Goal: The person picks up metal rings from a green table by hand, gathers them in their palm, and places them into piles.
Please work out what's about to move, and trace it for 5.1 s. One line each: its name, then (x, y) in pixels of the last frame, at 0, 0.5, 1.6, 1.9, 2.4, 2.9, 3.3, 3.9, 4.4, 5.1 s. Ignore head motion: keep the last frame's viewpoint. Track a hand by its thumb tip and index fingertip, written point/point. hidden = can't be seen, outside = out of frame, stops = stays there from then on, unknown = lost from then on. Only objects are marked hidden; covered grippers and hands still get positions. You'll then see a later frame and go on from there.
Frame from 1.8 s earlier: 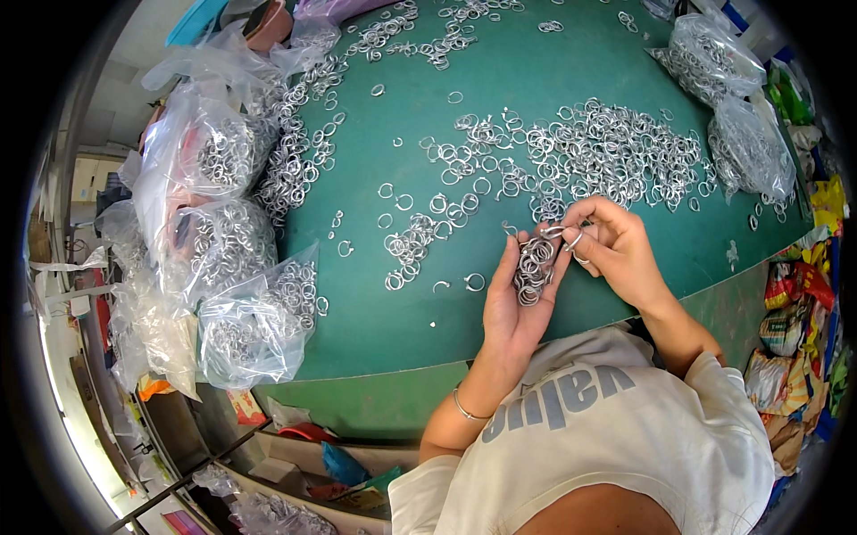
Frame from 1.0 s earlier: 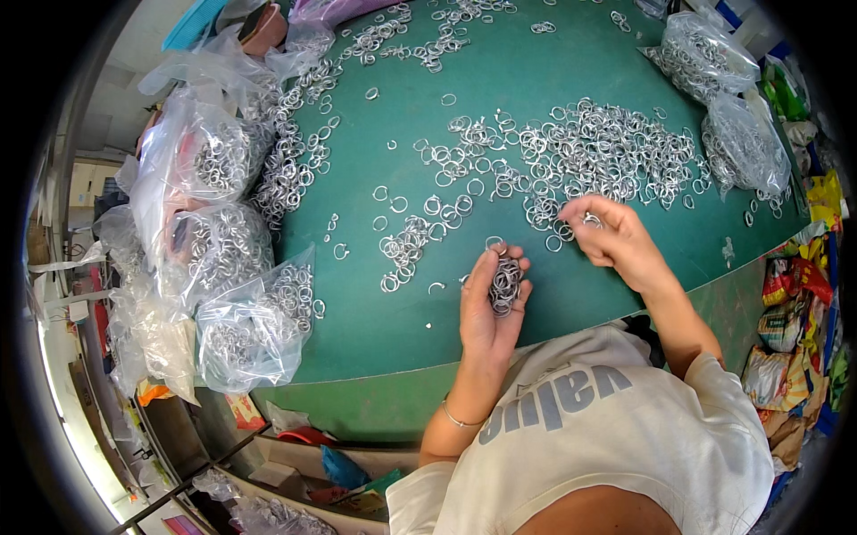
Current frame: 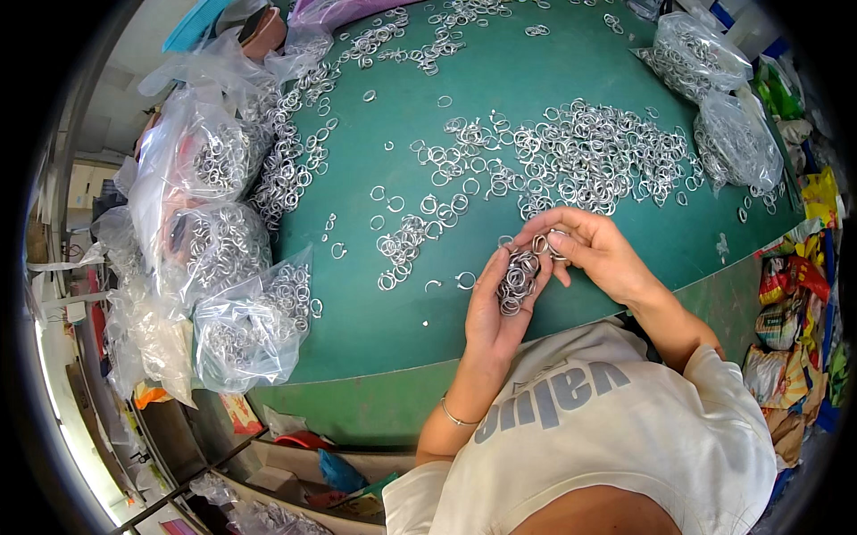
handful of silver metal rings: (517, 280) (516, 273) (514, 298) (491, 323) (500, 324) (493, 323) (492, 322) (491, 318) (490, 317) (494, 308)
small cluster of silver rings: hidden hidden hidden hidden hidden hidden hidden (574, 205) (579, 195) (562, 225)
single silver ring: hidden hidden (534, 247) (510, 253) (511, 236) stops
few linked silver rings: (552, 243) (568, 237) (565, 241) (564, 240) hidden hidden hidden hidden hidden hidden
left hand: (502, 252)/(520, 238) (494, 249)/(508, 241) (502, 268)/(518, 263) (472, 285)/(494, 297) (487, 285)/(509, 290) (474, 281)/(496, 300) (476, 279)/(495, 298) (472, 278)/(492, 292) (475, 278)/(491, 291) (475, 276)/(496, 272)
right hand: (550, 236)/(529, 228) (570, 225)/(540, 219) (543, 244)/(540, 247) (541, 249)/(536, 239) (547, 225)/(550, 215) (560, 219)/(566, 214) (561, 221)/(568, 213) (583, 186)/(568, 197) (597, 154)/(557, 153) (563, 201)/(528, 200)

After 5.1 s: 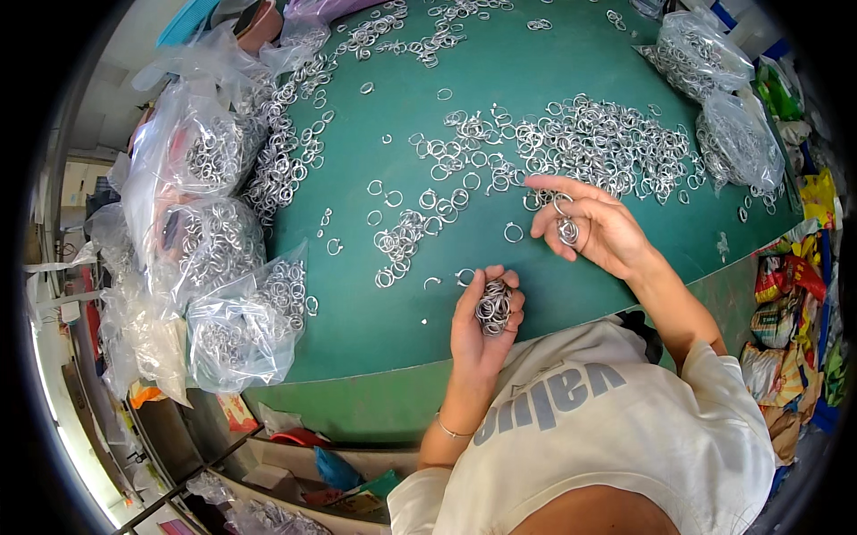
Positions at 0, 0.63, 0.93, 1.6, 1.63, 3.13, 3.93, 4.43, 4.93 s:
handful of silver metal rings: (494, 306) (510, 313) (506, 295) (494, 293) (493, 293) (515, 279) (492, 308) (487, 307) (498, 309)
small cluster of silver rings: (565, 222) (545, 238) (533, 245) (525, 251) (524, 251) (524, 236) hidden hidden hidden
left hand: (474, 273)/(496, 269) (507, 280)/(522, 279) (527, 274)/(532, 275) (517, 274)/(518, 265) (516, 273)/(517, 265) (510, 255)/(521, 244) (471, 281)/(491, 269) (466, 272)/(488, 269) (485, 269)/(501, 268)
right hand: (566, 198)/(531, 196) (561, 231)/(521, 207) (536, 252)/(514, 222) (543, 239)/(520, 225) (543, 238)/(520, 225) (530, 223)/(511, 222) (251, 333)/(242, 327) (528, 247)/(498, 212) (485, 184)/(477, 175)

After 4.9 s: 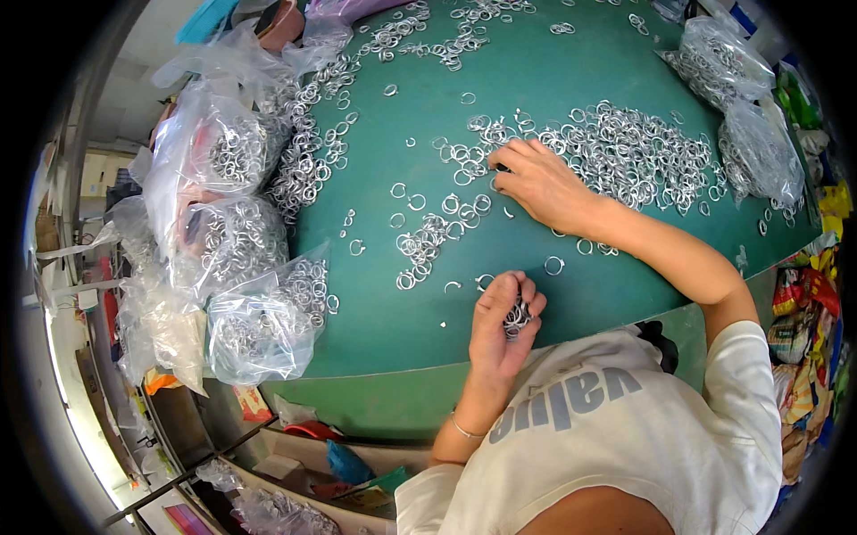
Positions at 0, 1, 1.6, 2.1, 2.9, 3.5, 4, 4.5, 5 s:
handful of silver metal rings: (516, 316) (516, 298) (515, 292) (514, 292) (516, 291) (519, 293) (512, 299) (513, 284) (505, 291)
linked pair of silver rings: hidden hidden hidden hidden hidden hidden hidden (510, 217) (533, 212)
left hand: (504, 276)/(521, 276) (513, 276)/(521, 263) (512, 271)/(521, 255) (512, 272)/(517, 256) (510, 268)/(520, 248) (519, 273)/(523, 256) (497, 266)/(518, 265) (474, 254)/(514, 229) (476, 258)/(498, 268)
right hand: (507, 190)/(499, 181) (518, 174)/(528, 161) (501, 156)/(504, 135) (542, 168)/(545, 167) (516, 155)/(529, 159) (471, 157)/(490, 153) (463, 176)/(480, 164) (507, 198)/(519, 213) (521, 193)/(525, 209)

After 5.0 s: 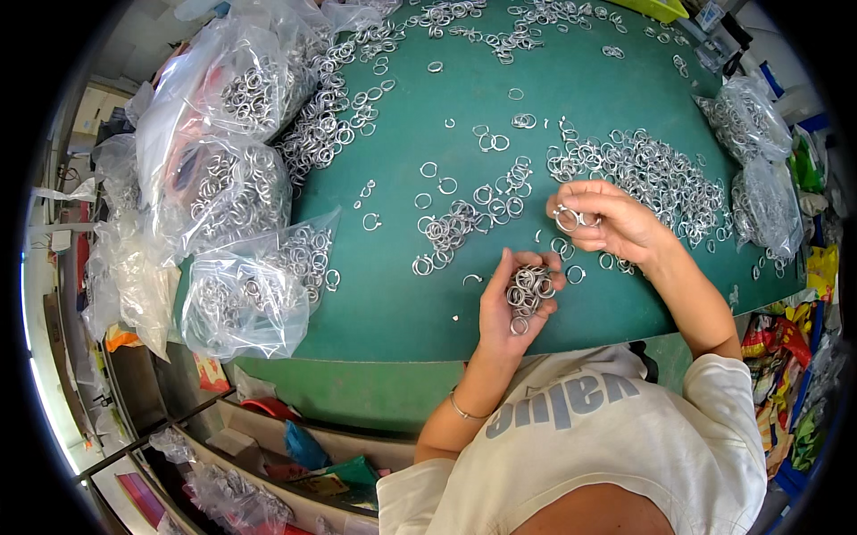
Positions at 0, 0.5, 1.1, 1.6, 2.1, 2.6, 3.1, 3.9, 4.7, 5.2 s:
handful of silver metal rings: (529, 292) (523, 323) (462, 309) (440, 320) (443, 324) (436, 331) (445, 335) (448, 309) (445, 298) (448, 293)
linked pair of silver rings: (573, 218) (536, 222) hidden hidden hidden hidden hidden hidden hidden hidden
loose clump of silver rings: (450, 229) (450, 229) (450, 229) (491, 213) hidden hidden hidden hidden hidden hidden
interlocked silver rings: (422, 266) (422, 266) (422, 266) (422, 266) (422, 266) (422, 266) (422, 266) (463, 271) (461, 265) (460, 264)
left hand: (502, 253)/(528, 267) (510, 276)/(528, 290) (428, 287)/(440, 266) (410, 295)/(416, 282) (413, 291)/(425, 296) (406, 299)/(420, 302) (416, 301)/(432, 301) (468, 282)/(456, 280) (462, 275)/(452, 269) (467, 269)/(462, 260)
right hand: (565, 197)/(566, 213) (522, 201)/(520, 220) (391, 180)/(396, 212) (508, 213)/(505, 200) (510, 200)/(506, 166) (465, 216)/(460, 247) (439, 268)/(426, 244) (456, 266)/(463, 274) (464, 268)/(458, 266) (470, 270)/(470, 261)

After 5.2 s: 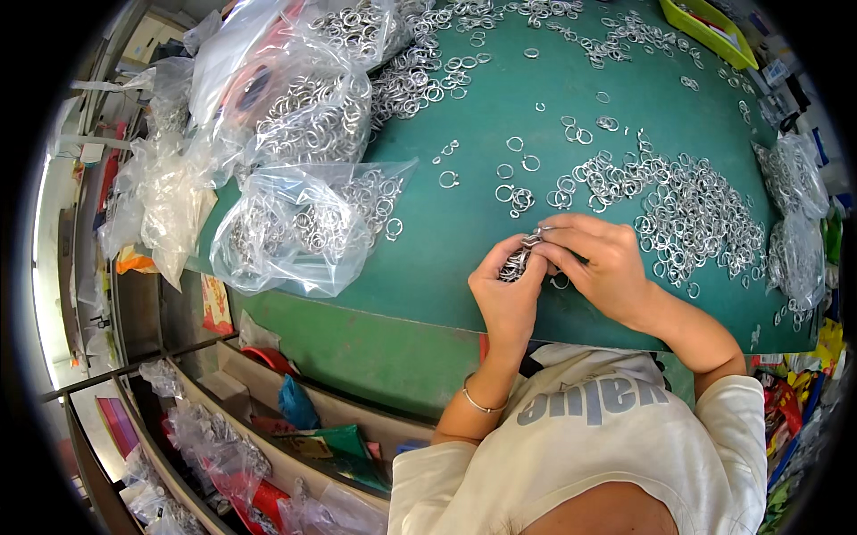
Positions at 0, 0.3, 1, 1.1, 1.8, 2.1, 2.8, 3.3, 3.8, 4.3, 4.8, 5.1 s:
handful of silver metal rings: (514, 265) (517, 268) (514, 276) (514, 281) (523, 298) (525, 302) (528, 313) (529, 322) (524, 313) (520, 304) (516, 295) (515, 307)
interlocked silver rings: (534, 238) (540, 236) (553, 246) (557, 255) (562, 271) (564, 271) (564, 283) (572, 299) (578, 298) (570, 301) (572, 284) (576, 297)
left hand: (539, 245)/(534, 236) (544, 252)/(540, 244) (544, 260)/(544, 252) (546, 268)/(545, 260) (544, 273)/(548, 257) (544, 276)/(550, 265) (547, 297)/(550, 288) (552, 305)/(559, 294) (547, 310)/(551, 302) (546, 316)/(547, 310) (557, 290)/(560, 289) (556, 306)/(559, 312)
right hand: (546, 244)/(548, 236) (548, 250)/(541, 226) (557, 244)/(559, 246) (561, 254)/(561, 256) (570, 278)/(574, 263) (568, 272)/(581, 268) (563, 297)/(581, 280) (570, 303)/(589, 295) (593, 300)/(610, 288) (583, 312)/(595, 296) (576, 287)/(585, 290) (585, 302)/(589, 300)

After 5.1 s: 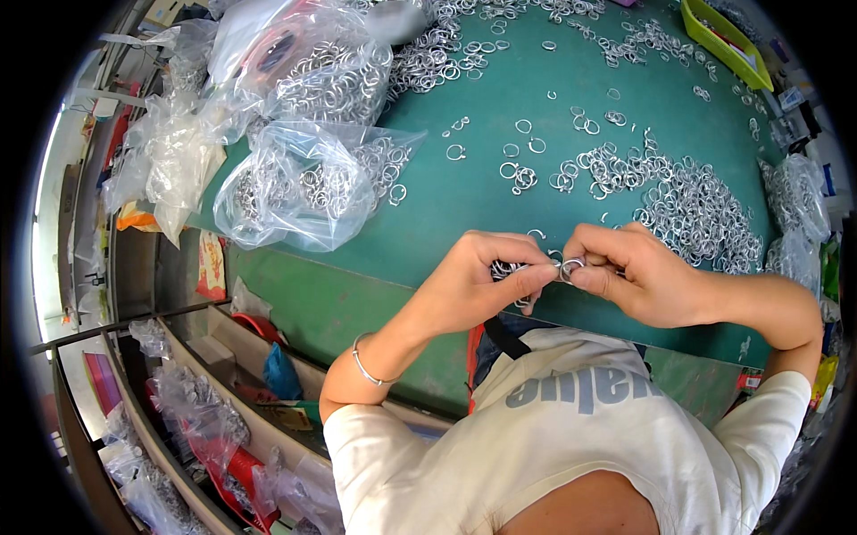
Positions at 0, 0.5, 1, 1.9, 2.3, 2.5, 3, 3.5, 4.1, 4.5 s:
handful of silver metal rings: (509, 274) (515, 291) (517, 294) (521, 299) (525, 299) (529, 295) (532, 301) (468, 220) (511, 260) (498, 269)
interlocked silver rings: (570, 269) (568, 272) (560, 261) (578, 285) (583, 288) (582, 281) (573, 302) (602, 217) hidden hidden
left hand: (550, 276)/(552, 285) (542, 283)/(541, 282) (545, 280)/(539, 278) (562, 303)/(562, 307) (563, 302)/(568, 308) (566, 300)/(572, 305) (566, 303)/(561, 315) (480, 211)/(479, 204) (494, 215)/(516, 222) (489, 224)/(499, 246)
right hand: (578, 275)/(583, 274) (577, 285)/(585, 272) (579, 271)/(590, 266) (581, 279)/(585, 276) (588, 282)/(586, 282) (588, 276)/(583, 279) (590, 304)/(593, 299) (595, 192)/(598, 217) (568, 153)/(567, 160) (532, 152)/(535, 149)

